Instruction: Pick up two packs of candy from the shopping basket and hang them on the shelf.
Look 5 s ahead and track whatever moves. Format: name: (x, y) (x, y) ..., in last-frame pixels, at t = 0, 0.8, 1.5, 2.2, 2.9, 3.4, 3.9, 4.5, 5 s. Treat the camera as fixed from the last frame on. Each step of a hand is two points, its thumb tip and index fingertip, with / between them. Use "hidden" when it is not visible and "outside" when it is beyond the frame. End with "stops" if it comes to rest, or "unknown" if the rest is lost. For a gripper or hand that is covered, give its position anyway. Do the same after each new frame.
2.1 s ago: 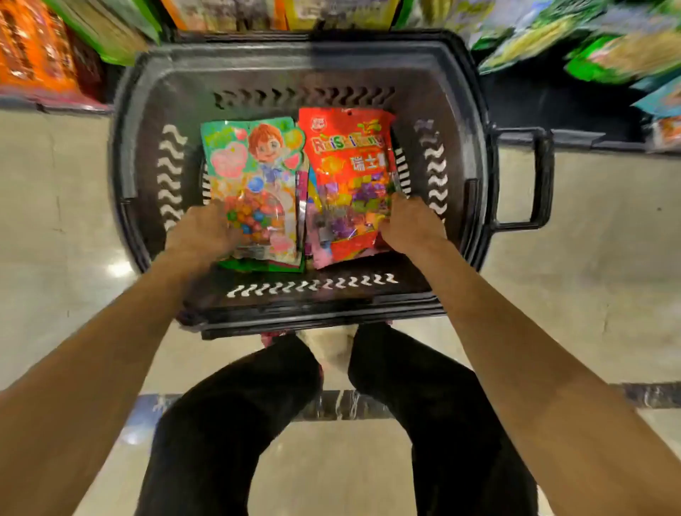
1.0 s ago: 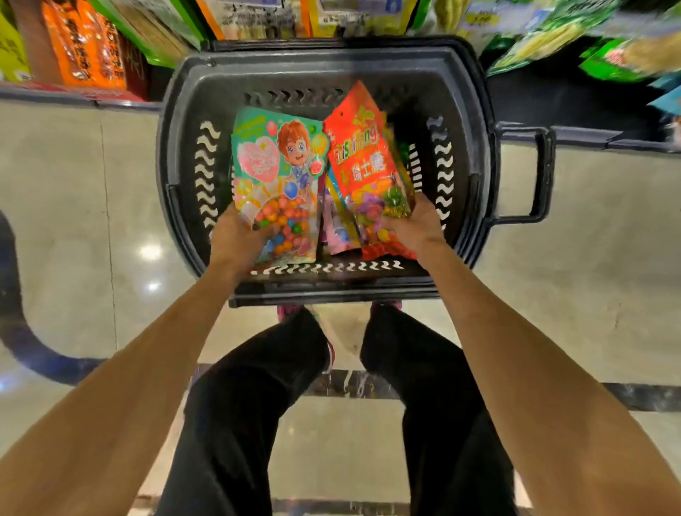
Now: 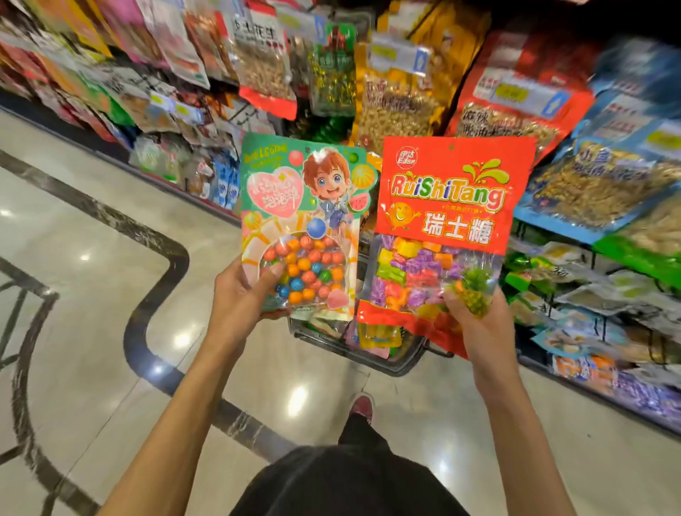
green cartoon gumball candy pack: (303, 227) (426, 371) outside outside hidden hidden hidden hidden hidden
red RuiShiTang candy pack: (442, 239) outside hidden hidden hidden hidden hidden hidden hidden
left hand: (278, 264)/(277, 255) (379, 411)/(377, 368) outside outside unknown
right hand: (450, 292)/(460, 276) outside unknown

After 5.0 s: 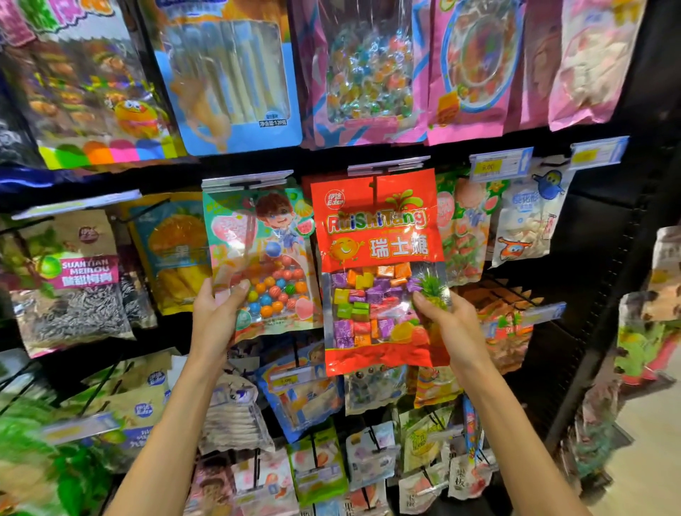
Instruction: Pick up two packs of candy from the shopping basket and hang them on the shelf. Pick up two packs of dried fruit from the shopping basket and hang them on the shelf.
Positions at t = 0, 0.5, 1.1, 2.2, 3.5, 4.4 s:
green cartoon gumball candy pack: (263, 259) (264, 256) (264, 247) (260, 241) hidden hidden
red RuiShiTang candy pack: (380, 271) (383, 271) (356, 244) (356, 238) hidden hidden
left hand: (248, 277)/(231, 264) (249, 280)/(236, 267) (259, 269)/(249, 254) (224, 351)/(209, 329) unknown
right hand: (413, 288)/(419, 277) (413, 294)/(410, 284) (375, 260)/(380, 251) (367, 317)/(379, 296) outside outside

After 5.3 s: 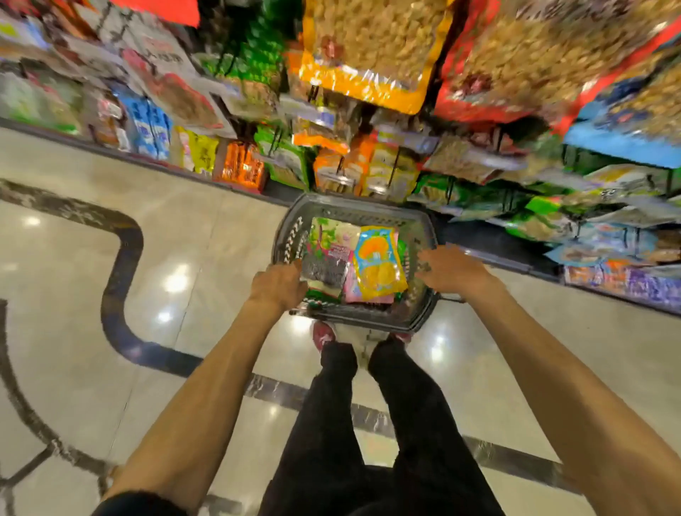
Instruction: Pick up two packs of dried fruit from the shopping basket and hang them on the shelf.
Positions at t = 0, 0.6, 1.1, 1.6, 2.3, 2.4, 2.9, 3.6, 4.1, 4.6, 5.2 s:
beige and pink dried plum pack: (329, 257) (329, 257) (332, 254) (328, 259) (319, 236) (327, 236) (457, 308) outside hidden hidden hidden
yellow and blue dried mango pack: (379, 262) (379, 262) (376, 260) (372, 261) (422, 252) (445, 255) outside hidden hidden hidden hidden
left hand: (307, 281)/(296, 269) (319, 268)/(310, 257) (326, 258)/(302, 246) (327, 267)/(309, 258) (314, 264)/(299, 240) (321, 268)/(307, 245) (437, 368)/(417, 317) unknown
right hand: (416, 273)/(424, 264) (382, 278)/(388, 267) (376, 274)/(403, 254) (375, 277)/(379, 270) (424, 277)/(428, 268) (441, 280)/(445, 271) outside unknown

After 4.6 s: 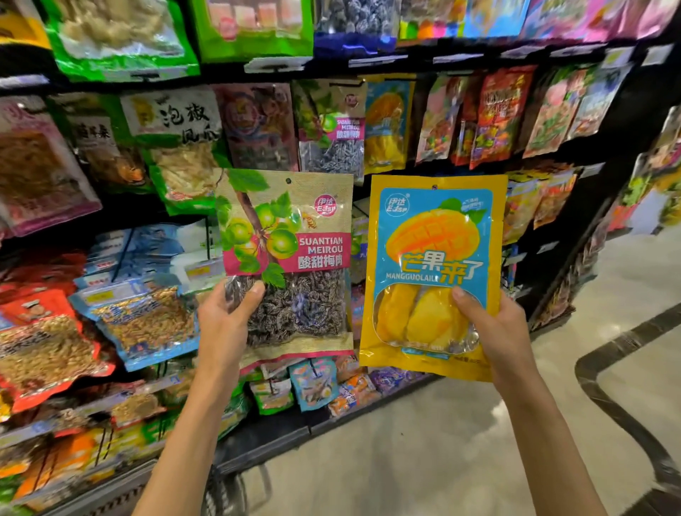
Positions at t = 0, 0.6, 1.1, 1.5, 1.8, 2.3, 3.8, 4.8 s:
beige and pink dried plum pack: (289, 266) (390, 172) (382, 145) (375, 142) (373, 147) (374, 144) (357, 138) (345, 137)
yellow and blue dried mango pack: (433, 277) (466, 201) (453, 183) (439, 173) (438, 170) (437, 159) (399, 157) (382, 150)
left hand: (261, 278)/(253, 263) (379, 182)/(373, 178) (372, 149)/(365, 146) (365, 148)/(358, 144) (362, 149)/(352, 146) (362, 146)/(350, 143) (343, 144)/(329, 144) (333, 165)/(314, 168)
right hand: (456, 288)/(458, 276) (510, 193)/(506, 184) (497, 170)/(494, 162) (480, 160)/(478, 151) (474, 159)/(472, 150) (474, 145)/(474, 137) (446, 137)/(442, 132) (416, 146)/(414, 143)

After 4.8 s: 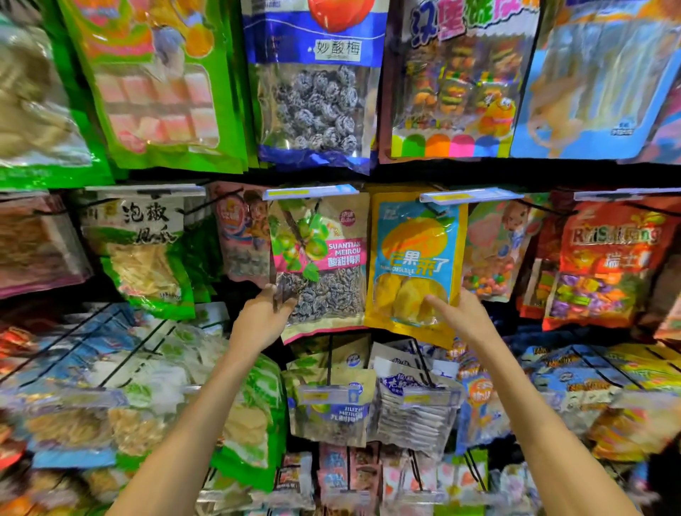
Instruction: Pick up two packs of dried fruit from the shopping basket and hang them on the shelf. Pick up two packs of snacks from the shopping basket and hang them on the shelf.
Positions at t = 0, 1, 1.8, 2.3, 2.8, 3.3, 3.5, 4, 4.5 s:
yellow and blue dried mango pack: (416, 268) (392, 269) stops
left hand: (295, 296)/(278, 292) (218, 384)/(212, 347) outside outside outside outside outside outside outside
right hand: (426, 293)/(429, 285) (356, 425)/(383, 381) outside outside outside outside outside outside outside

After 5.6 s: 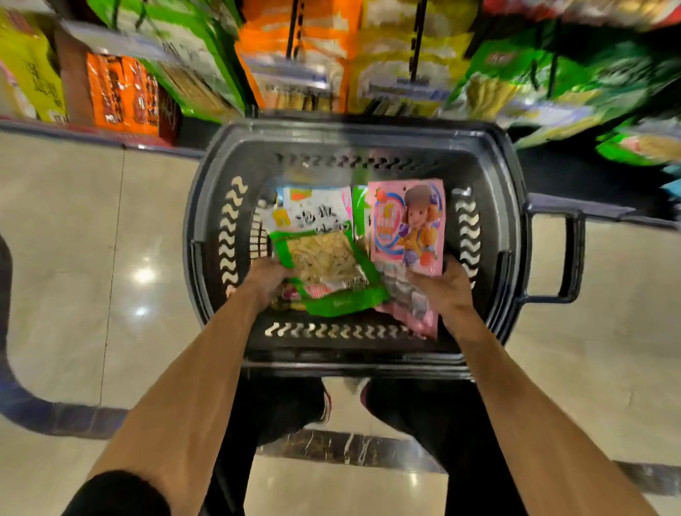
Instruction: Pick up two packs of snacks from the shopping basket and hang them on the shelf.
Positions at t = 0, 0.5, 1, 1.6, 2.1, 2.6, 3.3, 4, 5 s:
green and white chicken feet snack pack: (322, 253) (300, 254) hidden hidden hidden hidden hidden hidden hidden
pink cartoon soft candy pack: (406, 253) (444, 269) hidden hidden hidden hidden hidden hidden hidden
left hand: (300, 272)/(298, 265) (280, 275)/(281, 264) unknown
right hand: (406, 272)/(418, 260) (449, 290)/(460, 273) unknown

